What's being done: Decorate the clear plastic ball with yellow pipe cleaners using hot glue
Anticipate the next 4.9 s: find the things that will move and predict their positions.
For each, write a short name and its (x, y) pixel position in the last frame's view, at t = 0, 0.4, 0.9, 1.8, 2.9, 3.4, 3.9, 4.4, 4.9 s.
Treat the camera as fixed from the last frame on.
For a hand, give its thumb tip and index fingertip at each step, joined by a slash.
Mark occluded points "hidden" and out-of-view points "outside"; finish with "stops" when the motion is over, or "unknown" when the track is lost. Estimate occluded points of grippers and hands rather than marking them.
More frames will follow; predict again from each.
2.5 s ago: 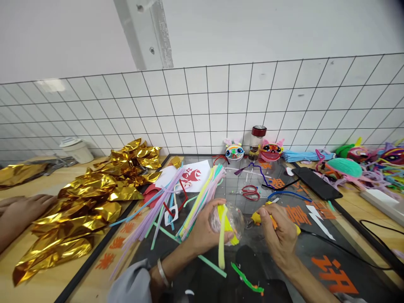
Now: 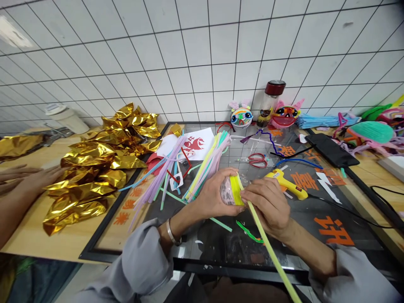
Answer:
pale yellow pipe cleaner: (270, 250) (266, 252) (280, 250) (250, 255) (255, 261) (256, 263) (239, 247) (224, 172) (215, 170)
yellow hot glue gun: (284, 182) (284, 182) (284, 182) (284, 182) (284, 182) (284, 182) (284, 182) (285, 182) (275, 180)
left hand: (242, 209)/(238, 176) (241, 207)/(237, 174) (241, 206)/(237, 173) (237, 214)/(236, 173) (240, 214)/(243, 181) (242, 221)/(244, 181) (240, 214)/(240, 176) (241, 213)/(238, 178) (240, 206)/(234, 174)
right hand: (249, 199)/(241, 198) (247, 201)/(240, 199) (248, 201)/(239, 198) (241, 213)/(238, 209) (243, 211)/(239, 209) (244, 211)/(239, 207) (243, 207)/(239, 198) (261, 186)/(256, 182) (274, 185)/(284, 181)

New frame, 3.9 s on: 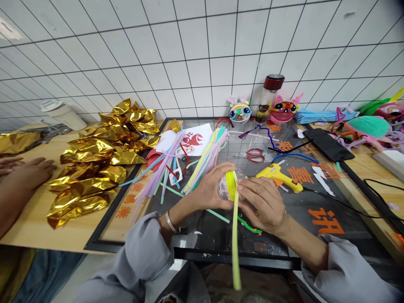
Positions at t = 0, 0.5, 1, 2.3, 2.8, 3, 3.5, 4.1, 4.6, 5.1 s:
pale yellow pipe cleaner: (235, 236) (222, 166) (213, 165) (217, 162) stops
yellow hot glue gun: (276, 175) (281, 175) (272, 175) (257, 152) (259, 155) (260, 158) (258, 154) stops
left hand: (237, 206)/(237, 171) (238, 205)/(236, 172) (237, 199)/(232, 169) (236, 192)/(227, 163) (237, 194)/(228, 164) stops
right hand: (239, 200)/(236, 191) (257, 179)/(253, 175) (271, 179)/(280, 175) (258, 161)/(264, 158) (260, 165)/(267, 166) (261, 167)/(271, 171) (258, 163)/(265, 165) (259, 167)/(269, 172) stops

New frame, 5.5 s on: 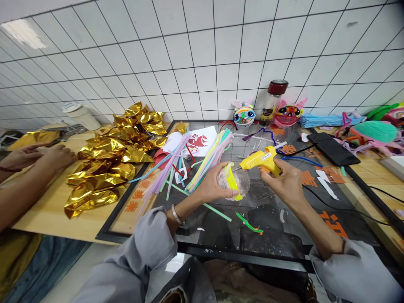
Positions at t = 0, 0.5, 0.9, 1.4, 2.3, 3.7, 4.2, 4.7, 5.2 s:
pale yellow pipe cleaner: (229, 167) (229, 169) (225, 167) (227, 169) (226, 169) (232, 172) (233, 173) stops

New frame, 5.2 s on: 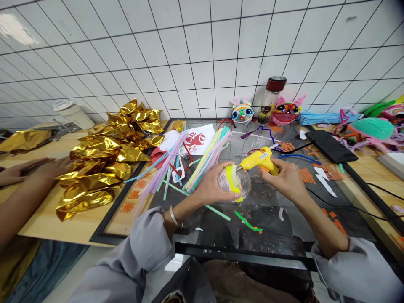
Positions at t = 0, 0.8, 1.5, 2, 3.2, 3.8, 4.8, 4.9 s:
pale yellow pipe cleaner: (234, 173) (233, 171) (282, 172) (281, 175) (278, 179) (279, 187) (277, 191) (277, 190)
yellow hot glue gun: (260, 159) (273, 177) stops
right hand: (260, 170)/(266, 174) (275, 184)/(282, 185) (250, 173)/(242, 173) (248, 177)/(243, 178) (244, 183)/(240, 183) (243, 186)/(240, 186) (243, 182)/(241, 182) (242, 182)/(241, 182)

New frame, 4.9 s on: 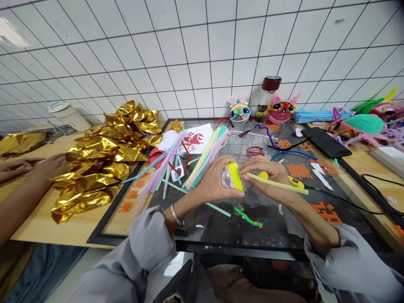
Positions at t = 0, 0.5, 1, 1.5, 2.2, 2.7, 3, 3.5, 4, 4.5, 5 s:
clear plastic ball with yellow band: (236, 177) (232, 174) (224, 170) (224, 170) (227, 172) (229, 172) (231, 172) (231, 174) (231, 174) (229, 168) (232, 172)
pale yellow pipe cleaner: (275, 183) (246, 156) (206, 151) (206, 153) (209, 155) (213, 155) (215, 155) (211, 151) (209, 152) stops
yellow hot glue gun: (271, 175) (271, 175) (271, 175) (271, 175) (277, 170) (275, 155) (280, 168) (270, 162) (268, 170) (268, 175) (268, 179)
left hand: (243, 196)/(236, 163) (239, 186)/(230, 161) (230, 179)/(219, 157) (229, 178)/(217, 157) (232, 180)/(221, 159) (235, 181)/(224, 159) stops
right hand: (241, 177)/(241, 177) (261, 155)/(260, 152) (268, 150)/(266, 150) (281, 175)/(285, 171) (278, 173)/(285, 168) (283, 156)/(288, 161) (281, 159)/(294, 161) (276, 167)/(283, 161) (278, 172)/(279, 172) (276, 179)/(280, 178) (267, 161)/(263, 164)

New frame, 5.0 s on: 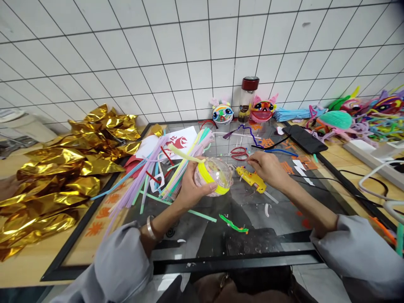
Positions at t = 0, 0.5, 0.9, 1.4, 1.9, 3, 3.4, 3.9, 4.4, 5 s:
pale yellow pipe cleaner: (186, 156) (190, 159) (193, 158) (195, 157) (194, 156) (185, 151) (188, 150) (202, 148) (209, 147) (217, 153)
yellow hot glue gun: (252, 179) (252, 179) (252, 179) (252, 179) (252, 179) (252, 179) (252, 179) (277, 148) (254, 154) (251, 160)
left hand: (217, 185)/(206, 162) (218, 188)/(207, 164) (218, 187)/(207, 164) (218, 185)/(206, 163) (216, 184)/(205, 163) (213, 179)/(202, 160) (213, 177)/(201, 159) (219, 174)/(207, 156) (219, 181)/(209, 159) (220, 184)/(212, 161)
right hand: (250, 161)/(247, 164) (246, 165)/(243, 168) (247, 166)/(244, 169) (261, 150)/(260, 156) (283, 146)/(283, 146) (275, 158)/(282, 160) (269, 182)/(254, 176) (263, 155)/(262, 152) (247, 162)/(248, 168) (245, 169)/(250, 176)

